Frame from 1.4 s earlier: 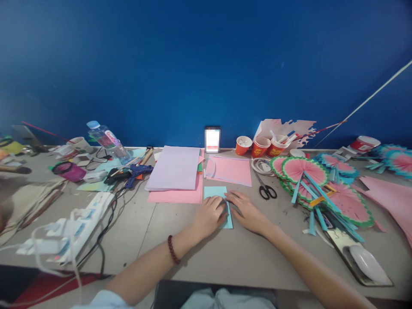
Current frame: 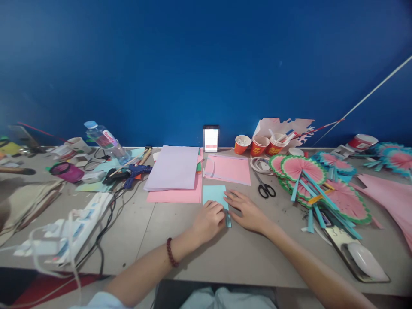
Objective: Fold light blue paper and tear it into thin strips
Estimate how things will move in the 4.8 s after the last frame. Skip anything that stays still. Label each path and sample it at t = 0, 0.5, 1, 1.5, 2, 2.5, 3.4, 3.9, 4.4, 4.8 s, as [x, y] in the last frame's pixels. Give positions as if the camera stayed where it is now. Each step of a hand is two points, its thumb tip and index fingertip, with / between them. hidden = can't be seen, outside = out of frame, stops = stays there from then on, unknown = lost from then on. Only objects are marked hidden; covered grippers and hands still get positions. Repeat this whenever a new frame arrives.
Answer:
left hand: [224, 216]/[221, 222] [224, 225]/[222, 229] [223, 232]/[221, 235] [224, 220]/[227, 214] [223, 220]/[226, 215] [223, 220]/[227, 214] [223, 219]/[225, 217] [222, 220]/[228, 216] [223, 220]/[232, 209] [223, 220]/[232, 209]
right hand: [231, 211]/[221, 198] [231, 211]/[222, 198] [231, 211]/[222, 198] [227, 204]/[224, 199] [222, 199]/[224, 198] [224, 200]/[226, 200] [224, 186]/[226, 188] [224, 187]/[227, 189] [227, 195]/[230, 196] [227, 189]/[229, 191]

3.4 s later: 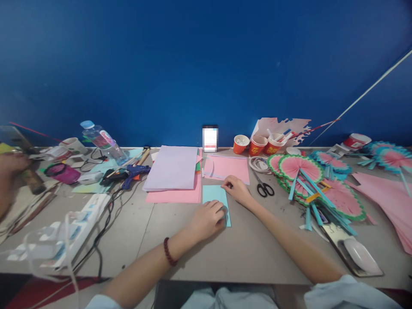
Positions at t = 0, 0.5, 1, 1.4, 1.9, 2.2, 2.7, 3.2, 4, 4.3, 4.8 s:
light blue paper sheet: [216, 203] [216, 204] [216, 204] [216, 204] [216, 204] [217, 204] [221, 212] [222, 213] [222, 214] [221, 214] [220, 220]
left hand: [223, 219]/[225, 216] [222, 220]/[227, 215] [223, 220]/[231, 209] [223, 220]/[231, 209] [223, 219]/[232, 209] [226, 220]/[232, 208] [220, 208]/[221, 193] stops
right hand: [223, 186]/[225, 188] [224, 186]/[227, 188] [227, 195]/[229, 195] [226, 188]/[229, 190] [226, 183]/[229, 186] [226, 183]/[229, 186] [223, 191]/[225, 193] [223, 194]/[225, 197] [232, 205]/[234, 211] [238, 210]/[239, 218] [241, 222]/[240, 218]

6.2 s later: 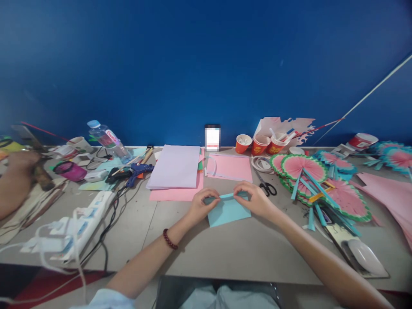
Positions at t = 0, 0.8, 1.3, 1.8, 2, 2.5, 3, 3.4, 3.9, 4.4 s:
light blue paper sheet: [228, 210] [224, 210] [224, 210] [221, 205] [221, 204] [221, 203] [220, 204] [221, 208] [221, 210] [227, 205]
left hand: [219, 199]/[219, 201] [216, 196]/[216, 197] [216, 196]/[215, 198] [211, 193]/[211, 194] [210, 192]/[210, 194] [211, 191]/[210, 193] [212, 192]/[212, 194] [215, 198]/[217, 198] [215, 198]/[216, 198] [213, 197]/[214, 196]
right hand: [236, 196]/[235, 197] [226, 195]/[223, 196] [226, 194]/[225, 196] [233, 188]/[232, 190] [236, 185]/[234, 187] [236, 184]/[232, 182] [227, 191]/[226, 192] [225, 195]/[224, 196] [225, 196]/[223, 198] [228, 191]/[228, 193]

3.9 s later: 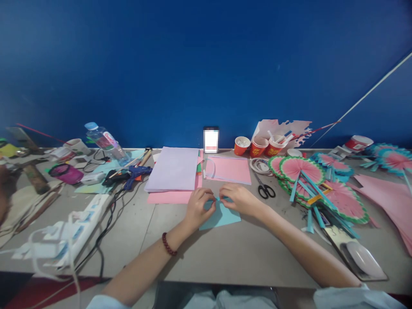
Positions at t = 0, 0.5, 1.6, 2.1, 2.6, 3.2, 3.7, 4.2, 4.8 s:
light blue paper sheet: [220, 214] [226, 209] [218, 211] [214, 226] [213, 213] [214, 208] [214, 208] [213, 207] [211, 206]
left hand: [214, 201]/[215, 201] [212, 200]/[213, 199] [207, 189]/[214, 193] [219, 213]/[225, 196] [211, 195]/[208, 187] [208, 192]/[205, 185] [208, 193]/[206, 186] [207, 191]/[204, 185] [205, 191]/[203, 185]
right hand: [224, 199]/[222, 201] [227, 194]/[227, 196] [233, 197]/[231, 201] [224, 202]/[221, 206] [222, 188]/[222, 184] [223, 187]/[225, 186] [221, 188]/[222, 186] [222, 190]/[219, 187] [224, 187]/[226, 187]

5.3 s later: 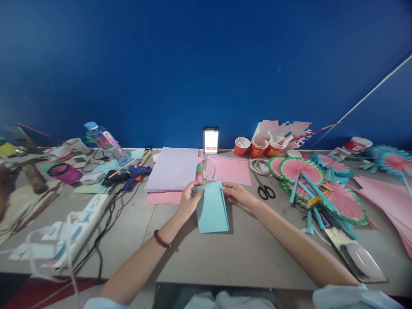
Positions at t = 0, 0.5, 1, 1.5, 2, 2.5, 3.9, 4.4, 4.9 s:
light blue paper sheet: [212, 208] [213, 208] [211, 208] [206, 203] [205, 203] [207, 203] [207, 209] [209, 208] [210, 207]
left hand: [204, 189]/[203, 185] [202, 188]/[202, 181] [220, 183]/[216, 189] [210, 176]/[207, 181] [210, 178]/[203, 184] [211, 178]/[210, 183] [216, 181]/[216, 186] stops
right hand: [222, 189]/[219, 188] [221, 189]/[221, 189] [218, 192]/[220, 188] [216, 205]/[216, 195] [216, 204]/[215, 197] [218, 192]/[217, 191] [218, 182]/[219, 185] stops

